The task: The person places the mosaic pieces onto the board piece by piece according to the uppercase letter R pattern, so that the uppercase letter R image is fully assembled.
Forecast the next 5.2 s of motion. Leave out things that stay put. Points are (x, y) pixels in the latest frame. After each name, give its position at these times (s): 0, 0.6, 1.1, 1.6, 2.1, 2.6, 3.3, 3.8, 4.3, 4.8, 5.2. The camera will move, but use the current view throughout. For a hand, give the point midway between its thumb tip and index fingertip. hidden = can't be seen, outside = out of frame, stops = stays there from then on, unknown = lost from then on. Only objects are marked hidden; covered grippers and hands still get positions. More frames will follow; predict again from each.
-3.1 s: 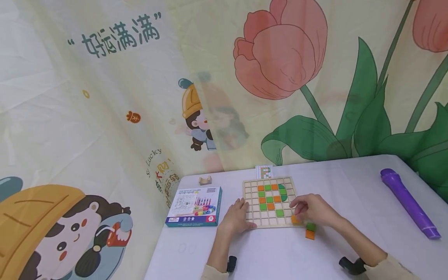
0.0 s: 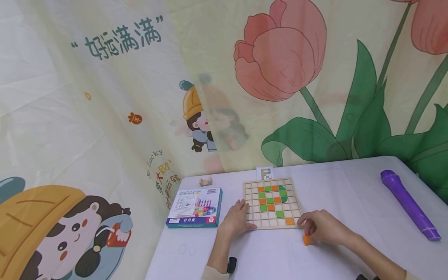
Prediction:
orange square mosaic tile: (307, 240) (297, 222) (277, 214) (267, 213) (264, 214) stops
green square mosaic tile: (312, 228) (312, 228) (312, 228) (312, 228) (312, 228) (312, 228) (312, 228) (312, 228) (312, 228) (307, 222) (292, 215)
right hand: (304, 236) (290, 218) (276, 209) (265, 207) (263, 210) (262, 212) (281, 205) (304, 218) (310, 228) (307, 219) (291, 210)

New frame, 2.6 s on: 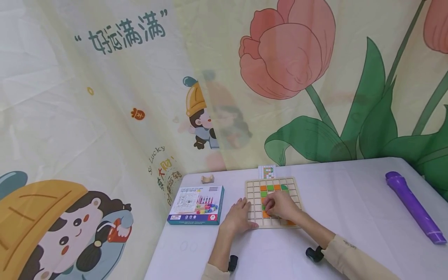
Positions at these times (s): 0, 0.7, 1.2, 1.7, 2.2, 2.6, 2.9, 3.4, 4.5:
green square mosaic tile: (315, 230) (315, 230) (315, 230) (315, 229) (310, 222) (295, 215) (284, 215) (270, 217) hidden
right hand: (264, 211) (284, 205) (306, 218) (313, 229) (309, 219) (294, 210) (284, 210) (268, 211) unknown

